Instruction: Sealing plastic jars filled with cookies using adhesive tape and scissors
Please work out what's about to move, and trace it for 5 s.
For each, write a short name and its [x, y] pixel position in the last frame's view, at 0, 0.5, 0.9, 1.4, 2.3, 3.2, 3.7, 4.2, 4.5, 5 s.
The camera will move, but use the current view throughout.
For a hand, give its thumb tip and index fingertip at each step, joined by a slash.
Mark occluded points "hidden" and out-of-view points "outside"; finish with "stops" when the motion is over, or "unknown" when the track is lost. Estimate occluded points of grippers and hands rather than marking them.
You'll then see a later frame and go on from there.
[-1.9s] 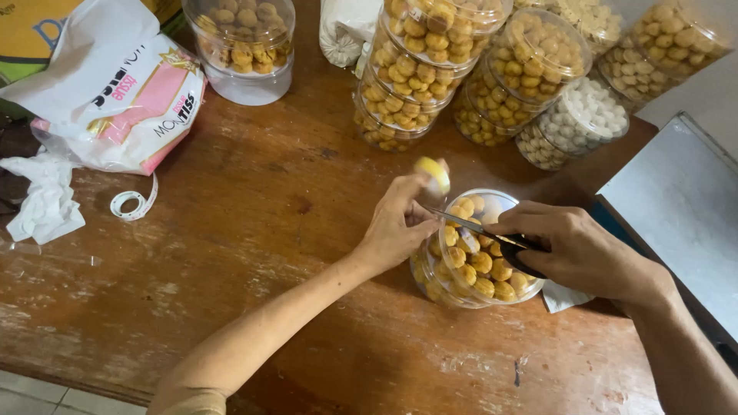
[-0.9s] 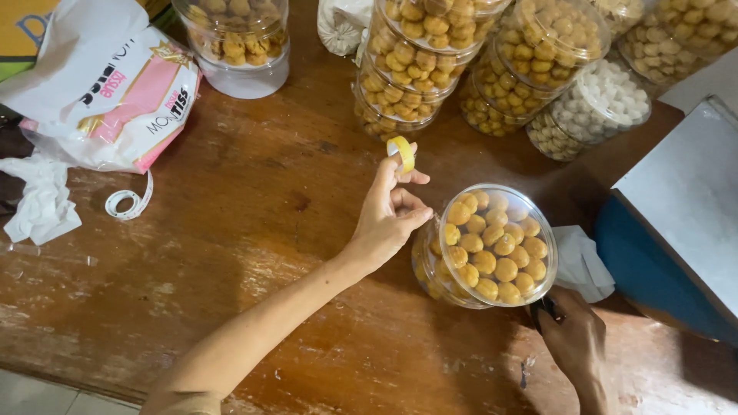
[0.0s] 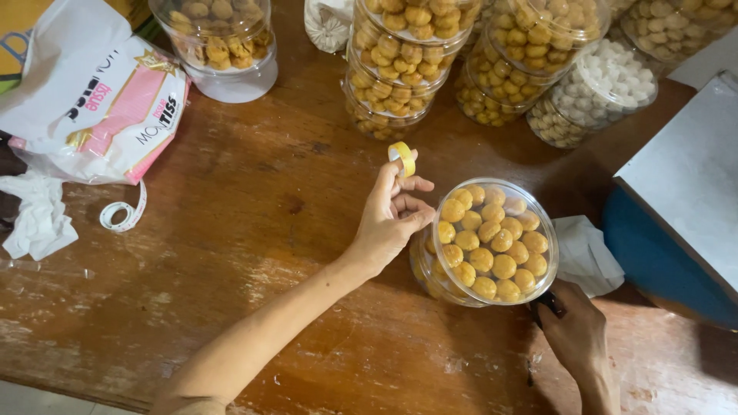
small yellow tape roll: [402, 159] [420, 168] [432, 170] [399, 172] [314, 161] [471, 56] hidden hidden hidden [469, 93]
stack of clear jars of yellow cookies: [485, 244] [485, 244] [485, 253] [461, 235] [379, 167] [347, 151] stops
single clear jar of golden cookies: [548, 25] [548, 25] [548, 25] [548, 25] [548, 25] [551, 29] [537, 33] [535, 35] [530, 44] [532, 78]
stack of clear jars of golden cookies: [503, 84] [503, 84] [503, 84] [503, 84] [503, 84] [511, 98] [510, 103] [506, 103] [503, 109] [506, 144]
left hand: [434, 213]/[415, 157] [436, 210]/[422, 170] [446, 202]/[438, 175] [410, 204]/[405, 183] [322, 184]/[325, 182] [499, 51]/[467, 47] [485, 28]/[475, 40] [479, 33]/[466, 47] [485, 35]/[478, 47] [489, 88]/[473, 94]
right hand: [542, 305]/[539, 279] [540, 310]/[535, 282] [551, 302]/[558, 266] [467, 289]/[508, 228] [397, 215]/[430, 151] [584, 57]/[622, 48] [593, 40]/[621, 29] [578, 73]/[594, 63] [517, 122]/[539, 103] [520, 154]/[540, 127]

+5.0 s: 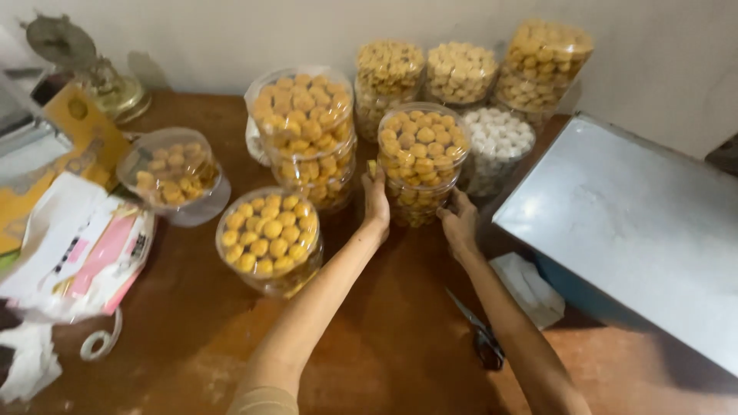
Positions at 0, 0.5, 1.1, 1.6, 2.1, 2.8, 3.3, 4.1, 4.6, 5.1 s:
small yellow tape roll: [372, 169] [363, 172] [350, 166] [320, 288] [319, 310] [350, 316] [342, 322] [340, 335] [339, 332] [333, 334]
single clear jar of golden cookies: [423, 145] [422, 175] [410, 186] [379, 300] [372, 310] [362, 303] stops
stack of clear jars of golden cookies: [415, 201] [408, 237] [375, 219] stops
left hand: [382, 164]/[380, 168] [380, 177]/[364, 164] [395, 194]/[362, 164] [358, 335]/[334, 286] [346, 353]/[329, 313] [346, 336]/[349, 324] [346, 340]/[342, 324] [349, 356]/[342, 341] [345, 348]/[339, 338] [341, 353]/[333, 340]
right hand: [437, 205]/[448, 179] [424, 227]/[474, 176] [403, 237]/[475, 174] [390, 355]/[446, 288] [388, 361]/[425, 293] [358, 349]/[360, 306] [355, 333]/[351, 319] [356, 352]/[359, 331] [355, 355]/[357, 319] [358, 340]/[352, 319]

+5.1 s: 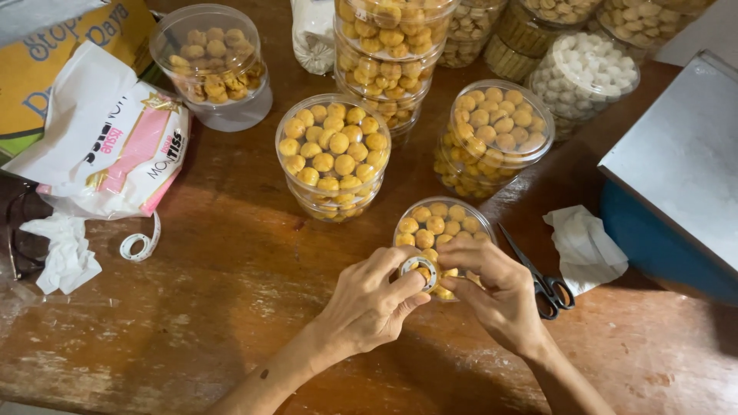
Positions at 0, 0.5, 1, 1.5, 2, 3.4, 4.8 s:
right hand: [442, 283]/[438, 261] [450, 273]/[447, 275] [449, 274]/[455, 260] [452, 272]/[447, 263] [448, 273]/[454, 254] [444, 270]/[441, 274] [435, 276]/[433, 265]

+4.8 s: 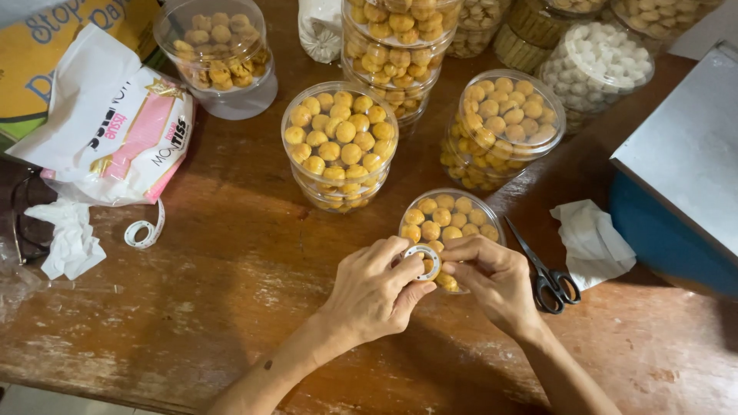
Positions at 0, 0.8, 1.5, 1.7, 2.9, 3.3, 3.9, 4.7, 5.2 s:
small yellow tape roll: [422, 263] [388, 301] [404, 283] [406, 284] [404, 287] [420, 307] [366, 273] [405, 226] [410, 237]
single clear jar of golden cookies: [451, 239] [451, 239] [451, 239] [451, 239] [446, 240] [454, 249] [468, 268] stops
left hand: [435, 282]/[418, 269] [403, 319]/[384, 309] [423, 289]/[434, 256] [424, 286]/[434, 256] [430, 293]/[424, 268] [435, 329]/[429, 288] [376, 293]/[364, 281] [416, 249]/[404, 230] [414, 260]/[412, 243]
right hand: [442, 269]/[440, 258] [457, 334]/[457, 339] [472, 300]/[470, 302] [472, 297]/[471, 299] [434, 238]/[442, 201] [413, 225]/[417, 203] [429, 245]/[430, 219] [427, 244]/[427, 220] [502, 285]/[515, 245]

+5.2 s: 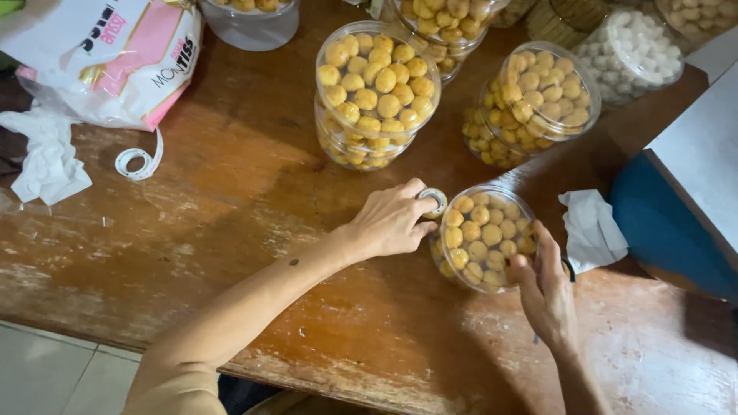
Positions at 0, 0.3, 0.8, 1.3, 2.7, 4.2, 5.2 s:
small yellow tape roll: [431, 203] [460, 273] [428, 217] [450, 188] [434, 206] [438, 214] [449, 222]
single clear jar of golden cookies: [485, 240] [506, 237] [503, 235] [502, 232] [495, 237] [502, 237] [501, 238]
left hand: [433, 227]/[431, 210] [464, 298]/[456, 281] [428, 235]/[421, 223] [454, 208]/[446, 194] [439, 229]/[427, 211] [445, 233]/[432, 222] [452, 242]/[439, 234]
right hand: [522, 260]/[536, 223] [535, 209]/[540, 178] [485, 201]/[492, 173] [488, 200]/[493, 175] [481, 204]/[488, 178] [490, 194]/[493, 180] [476, 204]/[480, 187]

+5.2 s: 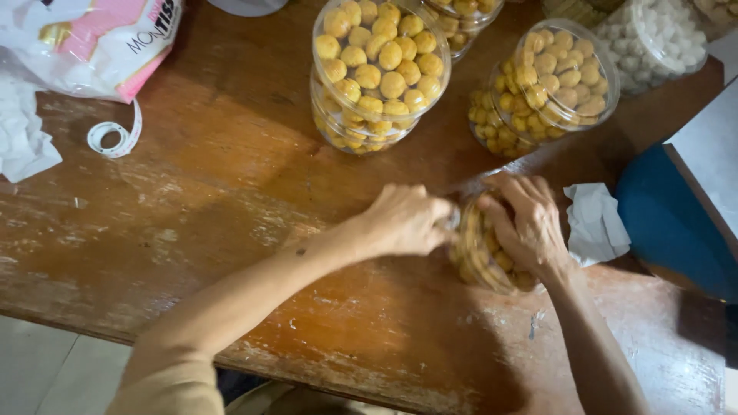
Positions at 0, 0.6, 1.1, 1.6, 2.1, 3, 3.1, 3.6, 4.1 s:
small yellow tape roll: [449, 217] [447, 249] [446, 198] [460, 192] [469, 282] [439, 187] [438, 188] [412, 261] [419, 204]
left hand: [451, 238]/[438, 228] [440, 268]/[438, 261] [453, 221]/[435, 208] [465, 215]/[447, 201] [469, 306]/[456, 299] [449, 210]/[428, 199] [447, 212]/[426, 201] [418, 285]/[404, 272] [422, 225]/[417, 215]
right hand: [478, 199]/[483, 180] [496, 191]/[498, 177] [497, 191]/[500, 178] [497, 190]/[501, 177] [492, 174]/[498, 157] [486, 184]/[490, 165] stops

